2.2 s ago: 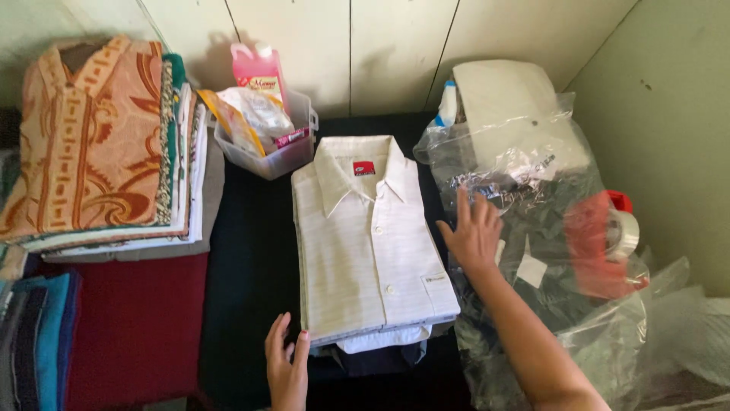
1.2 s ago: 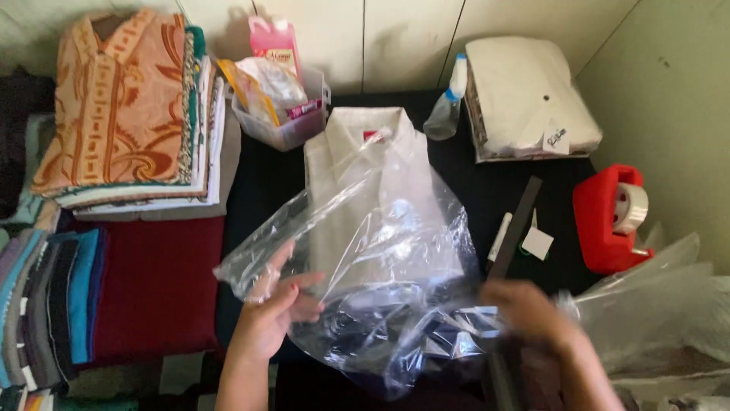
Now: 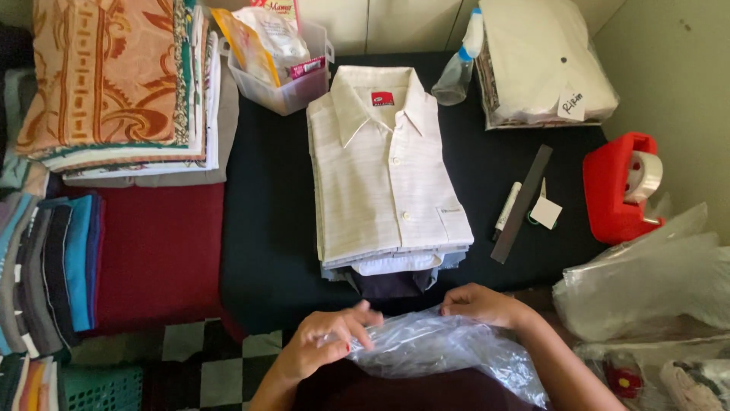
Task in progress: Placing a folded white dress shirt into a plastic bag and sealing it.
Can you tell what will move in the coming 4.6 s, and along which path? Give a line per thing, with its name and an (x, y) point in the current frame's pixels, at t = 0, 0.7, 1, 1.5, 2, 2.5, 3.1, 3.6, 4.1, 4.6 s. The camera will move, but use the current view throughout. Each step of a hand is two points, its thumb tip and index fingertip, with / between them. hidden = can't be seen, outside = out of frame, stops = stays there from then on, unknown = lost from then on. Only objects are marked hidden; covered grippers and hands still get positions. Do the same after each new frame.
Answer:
clear plastic bag: (439, 348) (414, 328) (410, 326) (395, 318) (396, 318) (377, 327) (352, 320) (369, 318) (382, 321) (381, 328)
left hand: (348, 350)/(345, 355) (332, 304)/(321, 313) (325, 301)/(326, 297) (311, 294)/(322, 280) (323, 294)/(325, 286) (294, 298)/(318, 275) (273, 286)/(291, 258) (298, 284)/(310, 260) (319, 284)/(327, 271) (314, 304)/(324, 288)
right hand: (445, 311)/(446, 320) (457, 296)/(455, 297) (459, 292)/(446, 285) (457, 294)/(439, 280) (467, 293)/(447, 275) (441, 325)/(421, 300) (400, 321)/(390, 303) (418, 310)/(421, 311) (440, 311)/(432, 286) (446, 321)/(431, 294)

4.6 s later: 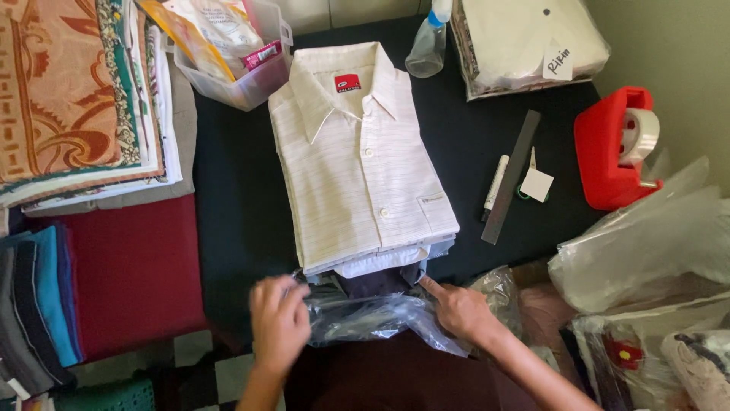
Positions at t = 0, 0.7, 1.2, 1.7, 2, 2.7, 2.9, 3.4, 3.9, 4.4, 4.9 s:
clear plastic bag: (376, 316) (400, 321) (409, 327) (395, 322) (385, 322) (400, 328) (400, 325) (401, 325) (399, 312) (389, 306) (392, 306)
left hand: (301, 304)/(309, 286) (383, 300)/(392, 297) (380, 306)/(387, 280) (343, 311)/(342, 293) (312, 293)/(303, 281) (324, 320)/(334, 296) (318, 319)/(337, 293) (324, 315)/(340, 285) (332, 304)/(331, 283) (313, 296)/(311, 283) (308, 291)/(306, 279)
right hand: (442, 302)/(425, 275) (438, 302)/(420, 273) (444, 310)/(419, 279) (446, 308)/(425, 278) (446, 301)/(422, 275) (463, 300)/(426, 273) (458, 297)/(425, 279) (458, 294)/(421, 277) (452, 286)/(424, 260) (450, 275)/(434, 250) (464, 266)/(445, 251)

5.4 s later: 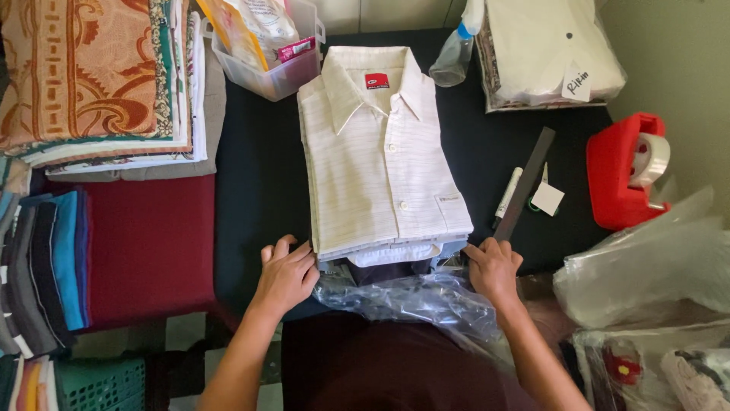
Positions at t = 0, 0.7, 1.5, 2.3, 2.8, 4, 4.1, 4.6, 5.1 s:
left hand: (314, 268)/(316, 257) (318, 264)/(320, 252) (324, 293)/(326, 286) (323, 288)/(329, 284) (323, 289)/(326, 287) (304, 265)/(307, 261) (310, 271)/(310, 267) (327, 269)/(321, 268) (329, 252)/(326, 252)
right hand: (474, 258)/(463, 249) (478, 243)/(473, 240) (465, 270)/(461, 262) (460, 267)/(454, 259) (456, 269)/(453, 266) (460, 265)/(461, 251) (454, 267)/(458, 252) (465, 253)/(466, 247) (463, 238)/(462, 234)

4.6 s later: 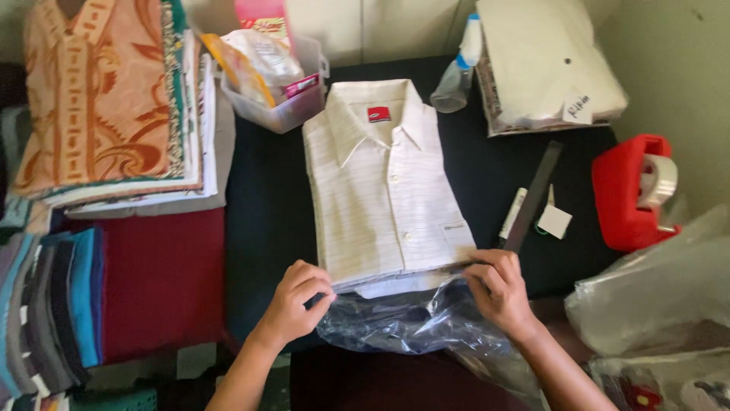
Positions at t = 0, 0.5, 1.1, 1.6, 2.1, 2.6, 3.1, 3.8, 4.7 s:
clear plastic bag: (408, 320) (407, 314) (409, 310) (406, 307) (405, 308) (406, 308) (410, 308) (413, 302) (415, 301)
left hand: (333, 295)/(327, 295) (335, 278)/(332, 277) (363, 270)/(360, 272) (334, 269)/(328, 272) (317, 271)/(315, 268) (312, 284)/(314, 279) (312, 266)/(316, 267) (320, 253)/(321, 243) (309, 308)/(305, 303)
right hand: (468, 275)/(469, 270) (466, 260)/(464, 256) (451, 256)/(449, 254) (453, 248)/(457, 248) (464, 240)/(471, 234) (472, 260)/(469, 254) (478, 247)/(475, 247) (475, 237)/(473, 230) (508, 258)/(501, 264)

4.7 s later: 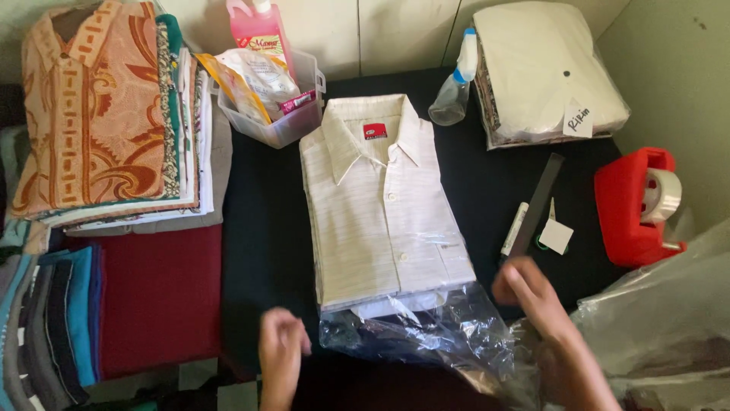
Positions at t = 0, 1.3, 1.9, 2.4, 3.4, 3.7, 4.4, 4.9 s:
clear plastic bag: (413, 316) (432, 365) (413, 382) (413, 382) (402, 344) (402, 342) (404, 336) (402, 330)
left hand: (306, 324)/(303, 318) (351, 387)/(368, 386) (268, 389)/(284, 370) (289, 290)/(293, 274) (312, 278)/(314, 277) (308, 271)/(311, 270) (311, 256)/(314, 257) (311, 253)/(312, 251)
right hand: (506, 274)/(500, 279) outside/(507, 400) (588, 369)/(552, 348) (484, 260)/(476, 248) (468, 251)/(466, 251) (461, 243)/(464, 243) (456, 224)/(455, 226) (455, 221)/(452, 220)

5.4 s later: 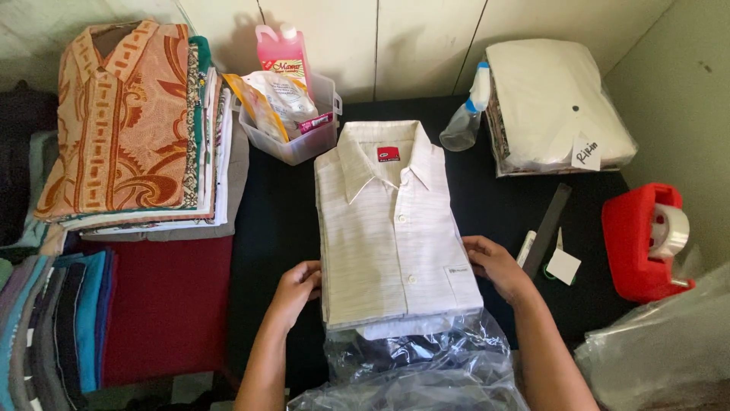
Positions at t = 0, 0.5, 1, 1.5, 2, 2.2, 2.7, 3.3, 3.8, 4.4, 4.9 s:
clear plastic bag: (411, 345) (411, 342) (412, 341) (414, 336) (412, 335) (412, 334) (411, 333) (413, 329) (412, 322) (415, 321) (416, 319)
left hand: (320, 272)/(325, 269) (318, 262)/(325, 260) (316, 256)/(317, 251) (337, 247)/(335, 243) (325, 251)/(324, 244) (325, 248)/(322, 244) (325, 261)/(326, 261) (326, 246)/(329, 246) (328, 238)/(328, 229) (349, 240)/(348, 236) (364, 236)/(361, 232)
right hand: (467, 250)/(459, 244) (467, 240)/(462, 242) (463, 237)/(457, 236) (452, 236)/(453, 233) (456, 237)/(455, 232) (457, 235)/(456, 229) (459, 246)/(458, 245) (461, 230)/(460, 232) (457, 225)/(456, 219) (438, 227)/(437, 223) (429, 231)/(427, 228)

